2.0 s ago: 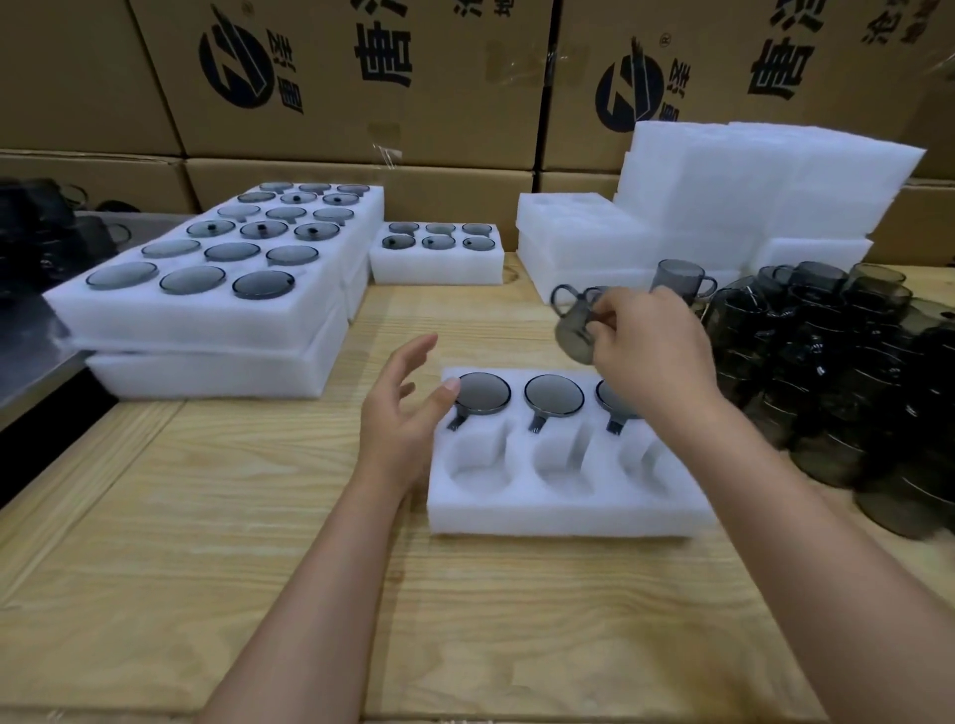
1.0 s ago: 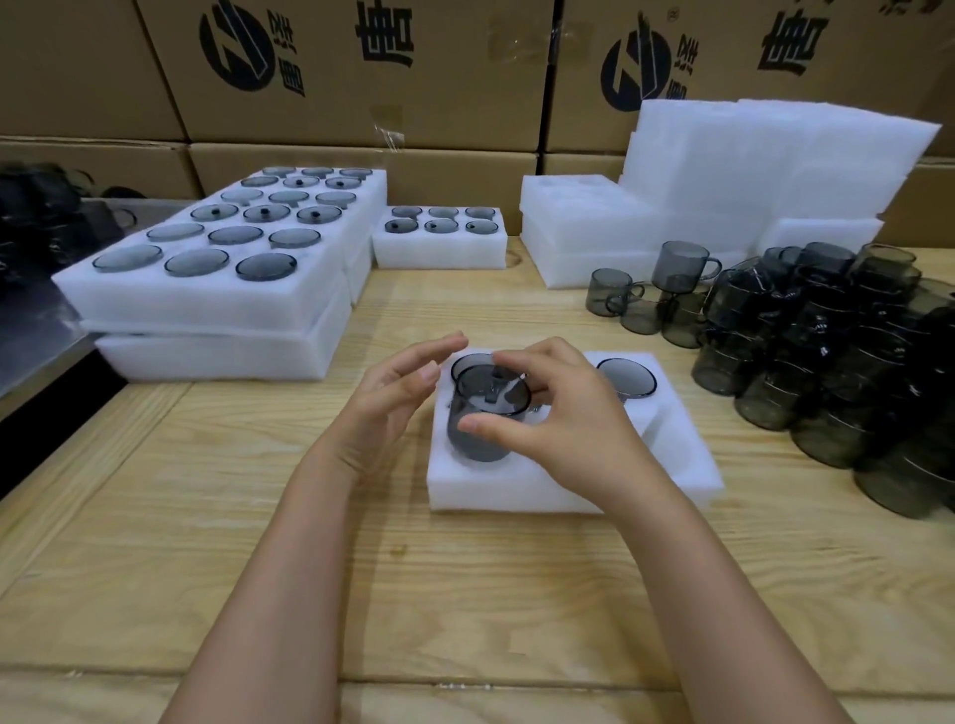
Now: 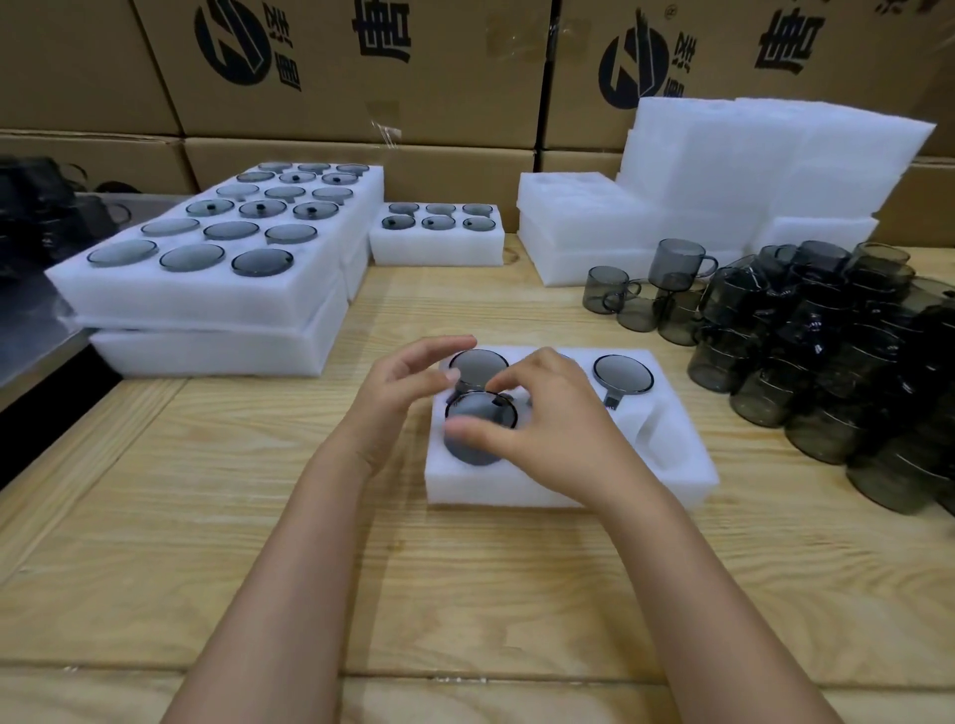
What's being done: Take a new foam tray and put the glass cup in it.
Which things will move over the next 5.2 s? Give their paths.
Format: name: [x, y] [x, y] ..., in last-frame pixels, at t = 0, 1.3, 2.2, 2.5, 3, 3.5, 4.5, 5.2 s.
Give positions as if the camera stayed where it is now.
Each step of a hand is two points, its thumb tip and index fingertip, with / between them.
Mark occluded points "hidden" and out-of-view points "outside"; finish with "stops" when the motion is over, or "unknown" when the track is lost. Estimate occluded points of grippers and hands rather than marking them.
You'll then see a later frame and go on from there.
smoky glass cup: [479, 427] [482, 386] stops
smoky glass cup: [677, 264] [677, 264] [620, 245] [575, 308] [549, 375] [547, 389] hidden [551, 403]
left hand: [464, 378]/[478, 348] [434, 338]/[447, 323] [438, 342]/[448, 320] [429, 345]/[434, 320] [546, 411]/[544, 334] [544, 419]/[538, 355] [565, 352]/[571, 333] [615, 435]/[548, 386]
right hand: [444, 418]/[478, 389] [476, 311]/[468, 294] [651, 263]/[623, 261] [625, 356]/[586, 340] [587, 391]/[561, 399] [562, 400]/[562, 390] [499, 403]/[504, 328] [660, 334]/[645, 317]

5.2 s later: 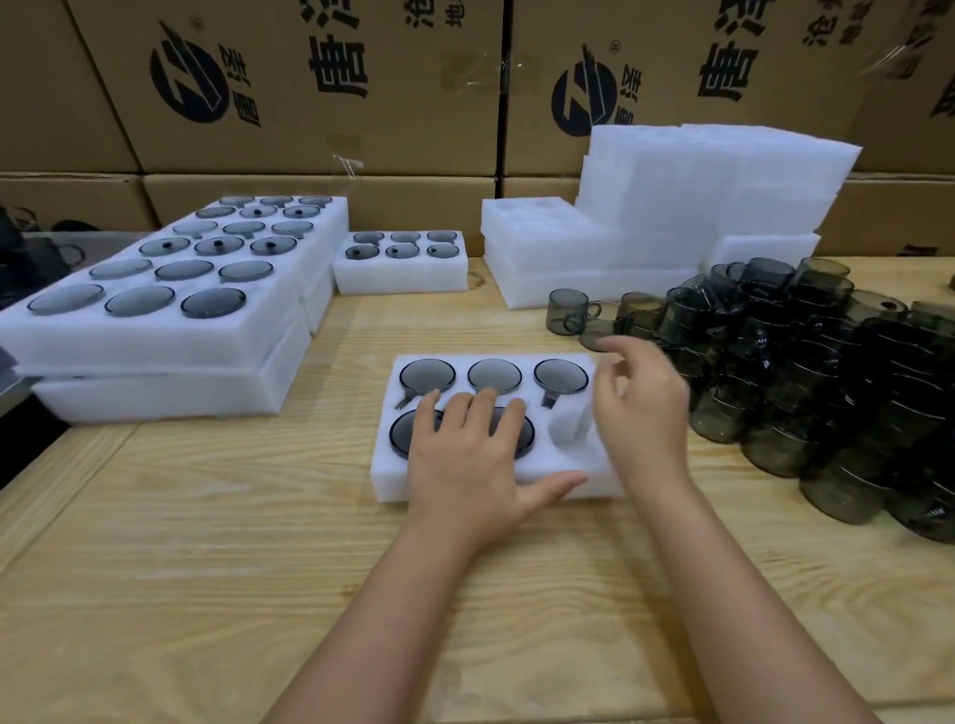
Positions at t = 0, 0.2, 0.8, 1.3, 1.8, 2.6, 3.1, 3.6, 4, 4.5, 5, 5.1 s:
white six-slot foam tray with cups: [500, 425] [500, 425] [470, 413] [468, 413] [468, 413] [468, 413] [468, 413] [468, 413] [464, 402] [441, 358] [407, 307] [403, 299]
smoky glass cup: [413, 433] [413, 433] [386, 420] [392, 419] [392, 419] [392, 419] [392, 419] [392, 419] [390, 408] [378, 357] [354, 305] [352, 300]
smoky glass cup: [509, 433] [509, 433] [479, 416] [469, 415] [458, 414] [458, 414] [458, 414] [458, 414] [466, 407] [438, 359] [405, 303] [401, 299]
smoky glass cup: [669, 379] [669, 379] [630, 396] [566, 380] [548, 401] [561, 421] [553, 416] [546, 411] [541, 407] [503, 363] [457, 308] [453, 303]
left hand: [569, 463]/[506, 414] [565, 462]/[498, 419] [533, 443]/[470, 401] [541, 433]/[512, 359] [534, 429]/[521, 354] [574, 334]/[561, 304] [574, 367]/[589, 350] [527, 449]/[498, 402] [524, 442]/[471, 366] [435, 391]/[350, 349] [383, 332]/[331, 299] [381, 327]/[327, 294]
right hand: [610, 359]/[596, 342] [652, 370]/[643, 360] [632, 398]/[636, 379] [586, 388]/[579, 377] [550, 405]/[551, 400] [519, 353]/[514, 322] [507, 407]/[511, 338] [509, 372]/[515, 347] [526, 427]/[552, 379] [492, 390]/[526, 340] [454, 337]/[475, 298] [449, 331]/[468, 293]

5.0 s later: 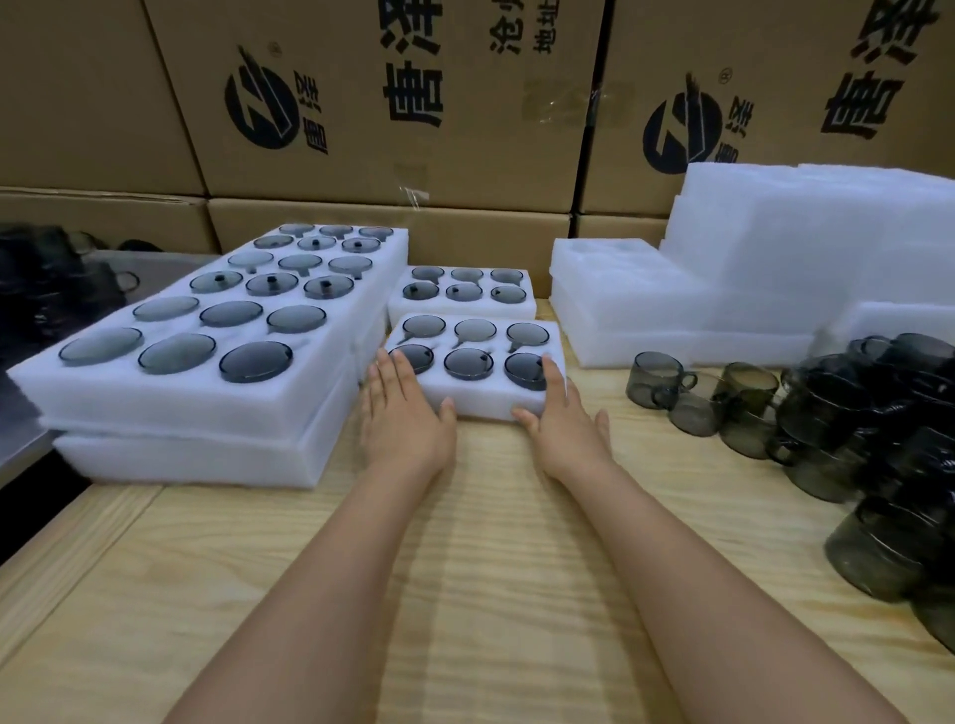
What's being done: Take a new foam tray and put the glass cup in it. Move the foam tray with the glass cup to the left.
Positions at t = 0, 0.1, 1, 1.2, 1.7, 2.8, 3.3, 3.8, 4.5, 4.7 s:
white six-slot foam tray: [627, 284] [627, 284] [627, 284] [627, 284] [627, 284] [623, 465] [640, 582] [630, 642] [634, 655] [643, 665]
smoky glass cup: [527, 370] [521, 362] [518, 351] stops
left hand: [440, 393]/[385, 350] [437, 385]/[381, 343] [519, 485]/[496, 426] [524, 494]/[508, 440] [527, 493]/[509, 436] [391, 464]/[424, 452] [467, 484]/[484, 543] [481, 506]/[476, 497] [478, 523]/[480, 486] [477, 534]/[485, 486]
right hand: [520, 403]/[547, 357] [514, 394]/[538, 350] [522, 415]/[555, 359] [529, 421]/[559, 363] [610, 327]/[597, 313] [796, 596]/[796, 656] [816, 559]/[848, 642] [798, 573]/[790, 656] [861, 564]/[915, 524] [853, 566]/[889, 526]

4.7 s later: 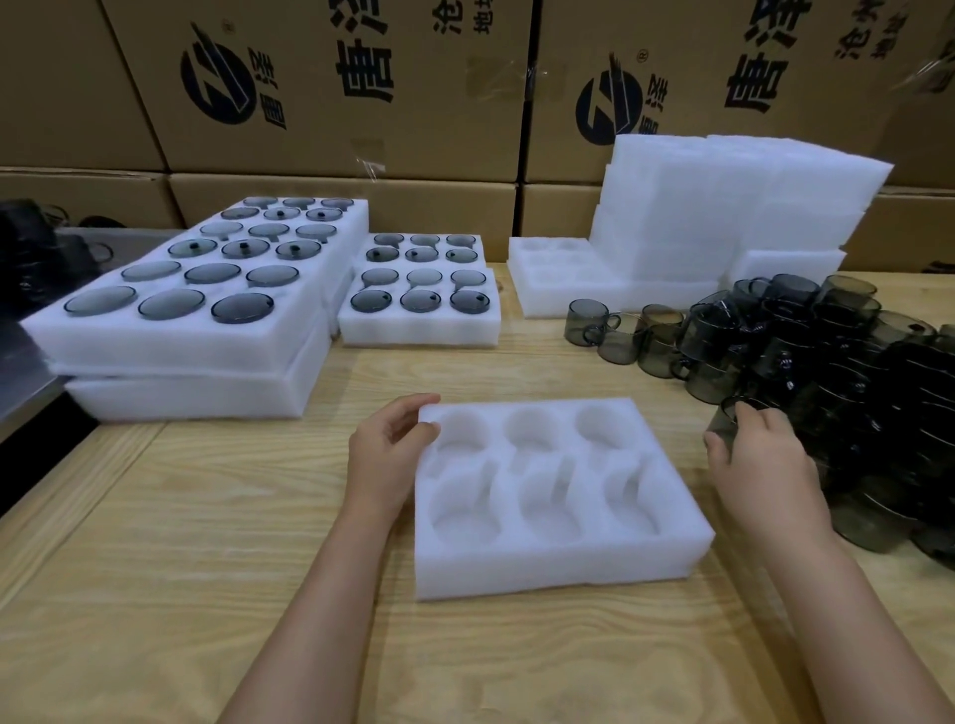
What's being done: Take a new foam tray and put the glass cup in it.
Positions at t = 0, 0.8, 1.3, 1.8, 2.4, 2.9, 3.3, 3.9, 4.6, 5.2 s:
smoky glass cup: [734, 425] [544, 354] [478, 383] [469, 424] [473, 434] [463, 438] [455, 440] [484, 434] stops
smoky glass cup: [710, 330] [710, 330] [710, 330] [710, 330] [710, 330] [710, 330] [710, 330] [675, 330] [636, 330] [544, 404]
left hand: [436, 431]/[441, 398] [429, 401]/[444, 390] [439, 405]/[448, 400] [445, 417]/[442, 412] [449, 438]/[442, 410] [480, 376]/[505, 378] [438, 394]/[443, 370] [455, 403]/[464, 378] [455, 403]/[465, 379] [468, 386]/[481, 358]
right hand: [716, 438]/[744, 409] [548, 348]/[578, 362] [476, 380]/[499, 386] [485, 426]/[487, 426] [482, 441]/[466, 433] [440, 444]/[431, 389] [448, 396]/[447, 412] [692, 325]/[715, 293] [638, 327]/[643, 327] [563, 404]/[556, 396]

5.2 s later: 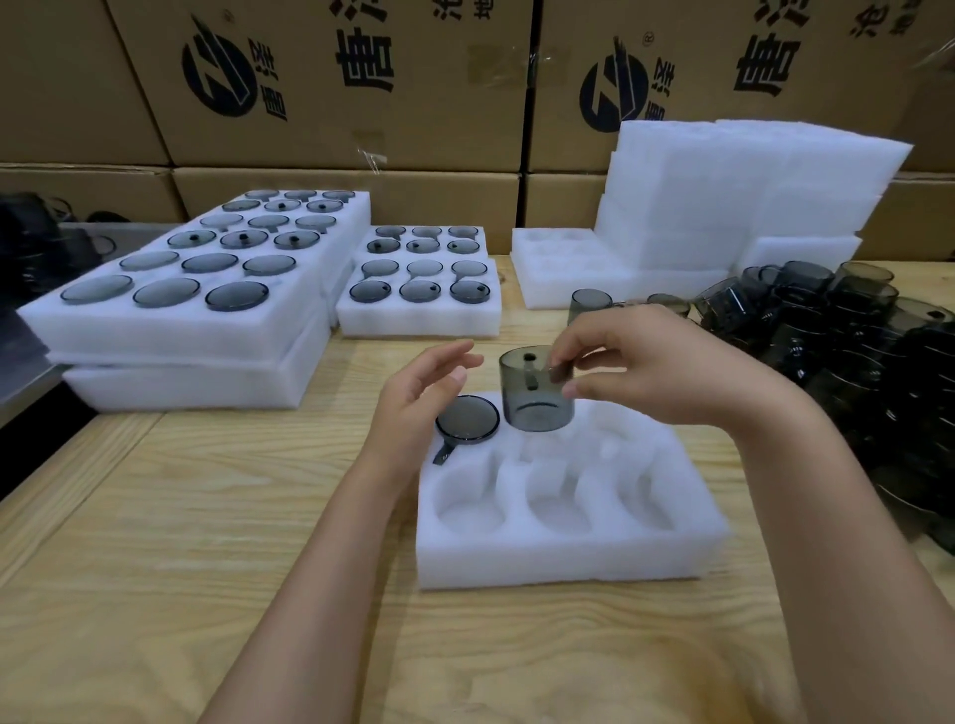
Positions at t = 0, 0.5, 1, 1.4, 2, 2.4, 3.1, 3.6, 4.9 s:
white six-slot foam tray: [561, 487] [561, 487] [561, 487] [561, 487] [561, 487] [561, 487] [529, 449] stops
smoky glass cup: [467, 421] [467, 421] [467, 421] [467, 421] [467, 421] [467, 421] [460, 382] stops
smoky glass cup: [536, 388] [489, 389] [518, 357] [552, 391] [548, 411] [527, 449] [512, 389] [526, 389] [527, 389]
smoky glass cup: [727, 306] [727, 306] [727, 306] [727, 306] [727, 306] [727, 306] [727, 306] hidden [610, 332]
left hand: [462, 373]/[476, 345] [490, 376]/[471, 351] [488, 356]/[484, 340] [518, 363]/[537, 347] [530, 384]/[525, 393] [560, 376]/[568, 360] [437, 385]/[438, 354] stops
right hand: [558, 390]/[549, 381] [514, 377]/[513, 383] [504, 357]/[531, 352] [537, 400]/[527, 351] [532, 391]/[512, 360] [514, 435]/[507, 371] [501, 368]/[508, 357] [695, 300]/[697, 277] [635, 341]/[629, 333]

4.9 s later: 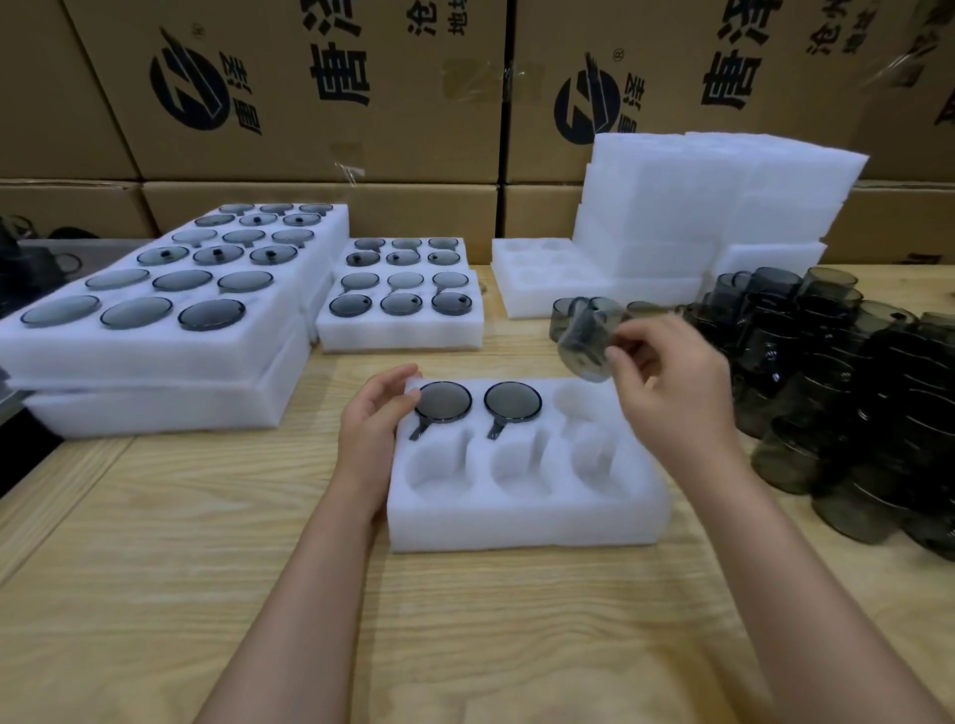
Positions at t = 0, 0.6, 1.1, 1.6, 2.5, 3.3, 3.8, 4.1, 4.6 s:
white six-slot foam tray: [522, 463] [528, 462] [528, 462] [528, 462] [528, 462] [528, 462] [516, 447] stops
smoky glass cup: [512, 402] [516, 399] [521, 395] [521, 395] [521, 395] [521, 395] [507, 382] [503, 383] [492, 378]
smoky glass cup: [592, 342] [559, 393] [594, 371] [594, 385] hidden [561, 394] [575, 390] stops
smoky glass cup: [703, 370] [703, 370] [703, 370] [703, 370] [703, 370] [703, 370] [694, 364] [658, 387] [659, 372]
left hand: [417, 396]/[420, 369] [542, 400]/[533, 377] [579, 391]/[570, 408] [582, 389]/[578, 356] [599, 382]/[562, 354] [414, 407]/[412, 371] [407, 410]/[412, 380] [411, 416]/[412, 383] [413, 425]/[408, 375]
right hand: [617, 351]/[611, 343] [564, 409]/[579, 405] [590, 376]/[602, 333] [603, 382]/[599, 349] [544, 406]/[541, 350] [556, 353]/[554, 368] [698, 388]/[691, 385] [668, 390]/[660, 391] [641, 382]/[654, 393]

